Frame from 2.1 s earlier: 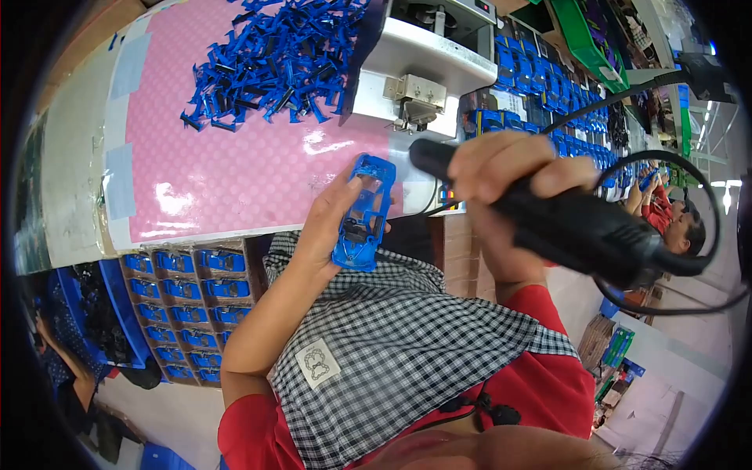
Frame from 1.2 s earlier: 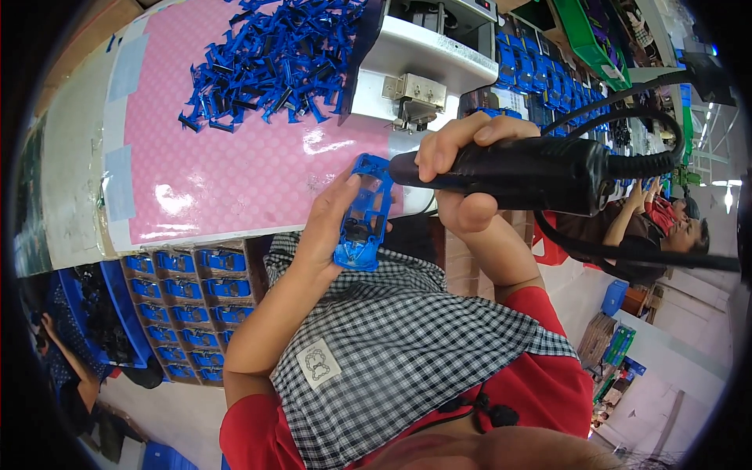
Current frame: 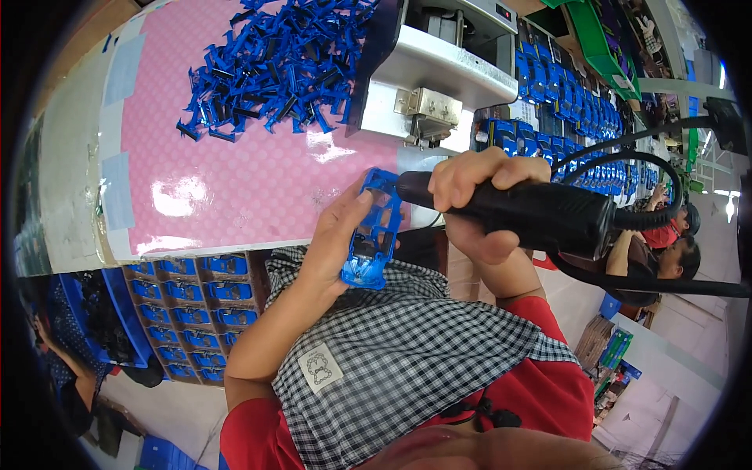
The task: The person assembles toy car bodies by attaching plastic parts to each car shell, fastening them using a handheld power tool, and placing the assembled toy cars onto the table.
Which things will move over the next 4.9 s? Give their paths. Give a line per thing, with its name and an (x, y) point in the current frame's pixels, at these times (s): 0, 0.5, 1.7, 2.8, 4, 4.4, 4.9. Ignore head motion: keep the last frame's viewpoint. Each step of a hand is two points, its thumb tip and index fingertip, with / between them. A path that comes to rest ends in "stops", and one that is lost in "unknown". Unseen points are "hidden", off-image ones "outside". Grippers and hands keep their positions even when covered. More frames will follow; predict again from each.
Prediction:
black electric screwdriver: (511, 208) (593, 119) (537, 196) (605, 155) (525, 193) (517, 189) (526, 200)
right hand: (508, 257)/(498, 170) (680, 182)/(657, 122) (473, 231)/(504, 152) (680, 214)/(665, 152) (450, 217)/(485, 142) (488, 209)/(494, 140) (549, 235)/(525, 150)

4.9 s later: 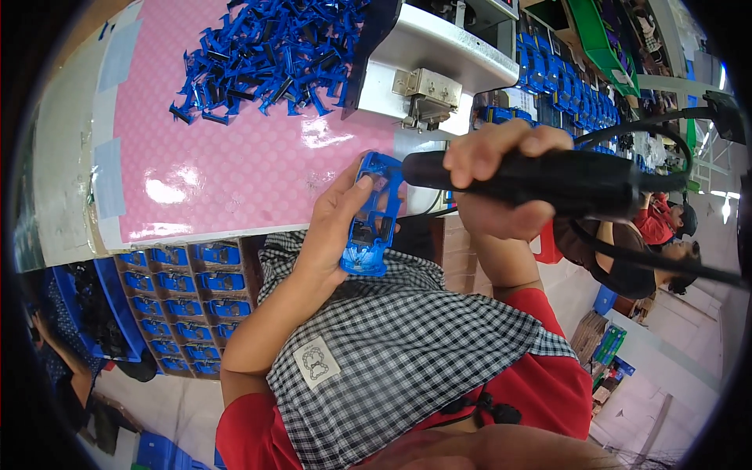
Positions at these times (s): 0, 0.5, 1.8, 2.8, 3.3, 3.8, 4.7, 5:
black electric screwdriver: (529, 180) (624, 201) (533, 178) (590, 135) (532, 176) (523, 172) (570, 229) (567, 242)
blue toy car body: (372, 214) (370, 215) (368, 212) (368, 212) (369, 211) (373, 213) (60, 188) (59, 192)
left hand: (370, 177)/(381, 159) (368, 179)/(380, 164) (361, 175)/(378, 160) (362, 177)/(375, 162) (363, 174)/(378, 160) (369, 175)/(381, 162) (66, 187)/(50, 174) (283, 168)/(307, 126)
right hand: (554, 215)/(527, 130) (649, 296)/(670, 225) (496, 202)/(510, 130) (617, 154)/(586, 79) (503, 205)/(507, 126) (504, 199)/(498, 131) (569, 229)/(577, 209) (560, 231)/(573, 222)

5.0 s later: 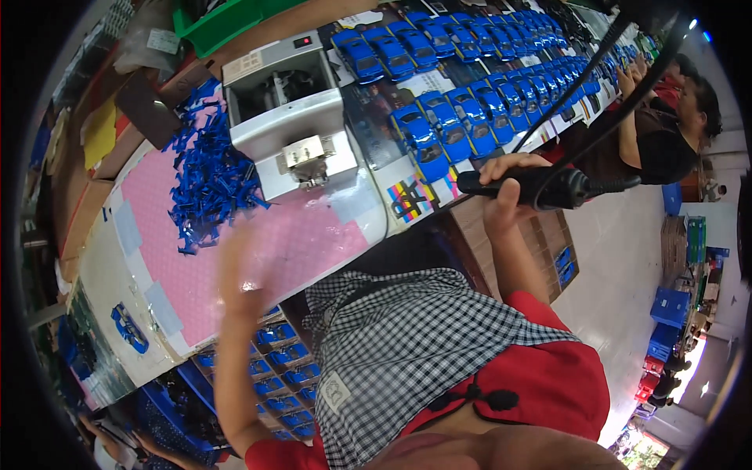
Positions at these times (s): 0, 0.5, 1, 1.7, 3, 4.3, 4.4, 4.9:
black electric screwdriver: (525, 186) (531, 178) (403, 187) (497, 111) (406, 216) (423, 216) (425, 216) (418, 219)
blue toy car body: (419, 141) (423, 169) (286, 252) (311, 252) (311, 252) (320, 260) (321, 260) (313, 248)
small blue plastic spoiler: hidden hidden hidden hidden (270, 241) (294, 228) (295, 227) hidden
left hand: (263, 255)/(257, 221) (431, 212)/(435, 141) (314, 284)/(273, 223) (191, 257)/(183, 245) (263, 249)/(262, 227) (297, 233)/(296, 223) (297, 234)/(296, 223) (327, 262)/(307, 221)
right hand: (506, 180)/(523, 161) (523, 172)/(530, 151) (379, 211)/(388, 159) (602, 171)/(564, 85) (378, 260)/(388, 199) (376, 266)/(384, 199) (377, 267)/(384, 200) (378, 269)/(390, 199)

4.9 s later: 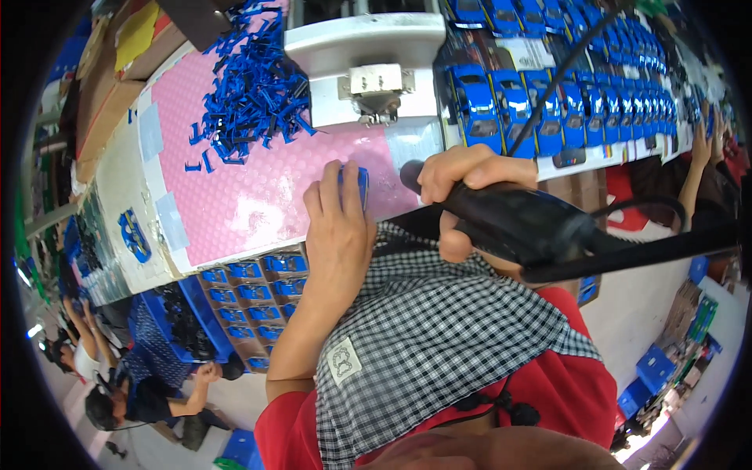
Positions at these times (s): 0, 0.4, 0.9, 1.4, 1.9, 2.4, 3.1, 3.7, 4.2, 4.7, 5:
black electric screwdriver: (499, 214) (505, 188) (390, 106) (381, 109) (341, 97) (452, 115) (418, 148) (401, 134) (510, 174) (511, 207) (564, 224)
blue toy car body: (354, 194) (346, 199) (372, 206) (376, 207) (374, 208) (376, 205) (375, 206) (373, 203) (184, 230) (120, 239) (120, 239)
left hand: (364, 213)/(356, 163) (356, 208)/(336, 160) (352, 179)/(377, 158) (352, 179)/(381, 164) (350, 179)/(382, 167) (355, 179)/(375, 154) (351, 176)/(376, 155) (353, 175)/(374, 155) (198, 233)/(169, 216) (147, 188)/(115, 190) (379, 197)/(382, 145)
right hand: (431, 255)/(475, 177) (497, 293)/(517, 116) (359, 151)/(381, 47) (336, 149)/(362, 78) (298, 169)/(306, 102) (479, 211)/(450, 29) (379, 203)/(401, 96) (381, 205)/(383, 102) (521, 202)/(523, 136) (500, 232)/(516, 169) (531, 246)/(561, 195)

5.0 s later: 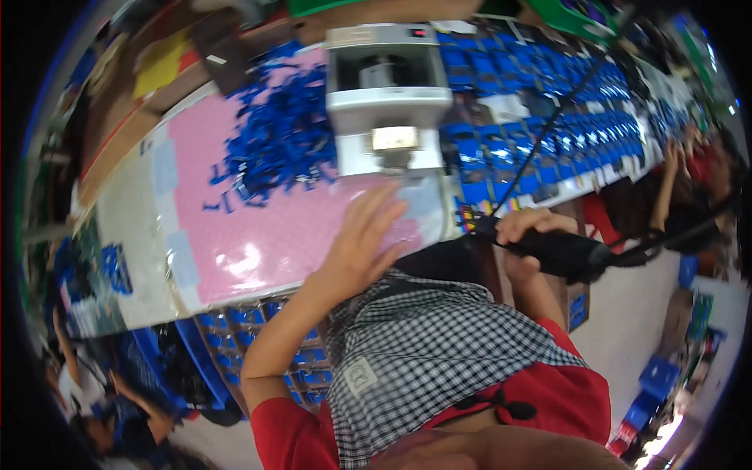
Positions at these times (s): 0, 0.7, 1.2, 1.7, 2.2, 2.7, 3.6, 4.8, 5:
black electric screwdriver: (546, 247) (553, 241) (477, 240) (482, 244) (487, 249) (487, 255) (457, 247) (487, 251) (489, 242)
blue toy car body: (468, 162) (487, 188) (342, 238) (342, 238) (343, 238) (350, 244) (345, 242) (347, 243) (341, 255)
small blue plastic spoiler: hidden hidden (208, 214) (232, 221) (328, 199) (335, 202) (332, 201) (344, 214) (346, 217)
left hand: (394, 241)/(401, 196) (475, 240)/(492, 180) (317, 238)/(298, 203) (236, 222)/(233, 215) (322, 202)/(328, 192) (324, 210)/(326, 201) (315, 204)/(319, 195) (341, 241)/(345, 216) (336, 220)/(342, 211)
right hand: (523, 266)/(542, 226) (568, 258)/(565, 217) (466, 274)/(474, 214) (472, 278)/(484, 217) (463, 290)/(479, 226) (430, 271)/(457, 230) (418, 273)/(438, 222) (432, 275)/(437, 237) (442, 282)/(462, 220)

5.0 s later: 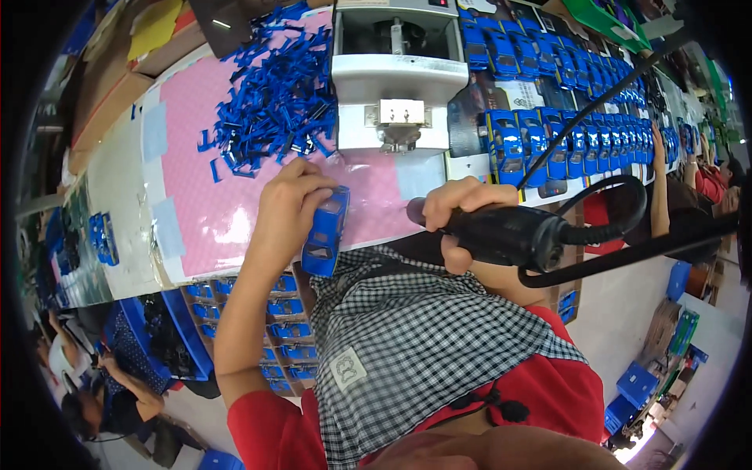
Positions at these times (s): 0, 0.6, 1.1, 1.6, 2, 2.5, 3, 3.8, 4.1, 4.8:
black electric screwdriver: (490, 230) (485, 255) (503, 147) (464, 183) (433, 180) (378, 217) (543, 154) (432, 157) (430, 154) (507, 198)
blue toy car body: (325, 230) (332, 203) (368, 236) (366, 235) (369, 252) (365, 274) (371, 239) (366, 237) (367, 240) (224, 242)
left hand: (322, 192)/(329, 182) (341, 226)/(333, 182) (367, 205)/(385, 192) (366, 202)/(382, 189) (356, 207)/(369, 205) (391, 181)/(403, 176) (354, 203)/(380, 199) (357, 200)/(380, 189) (359, 202)/(383, 194) (258, 234)/(227, 204)
right hand: (434, 270)/(462, 203) (430, 294)/(466, 230) (531, 197)/(514, 83) (439, 233)/(446, 139) (358, 201)/(359, 178) (357, 275)/(363, 203) (469, 218)/(488, 104) (369, 208)/(396, 134) (367, 200)/(388, 134) (550, 232)/(527, 158)

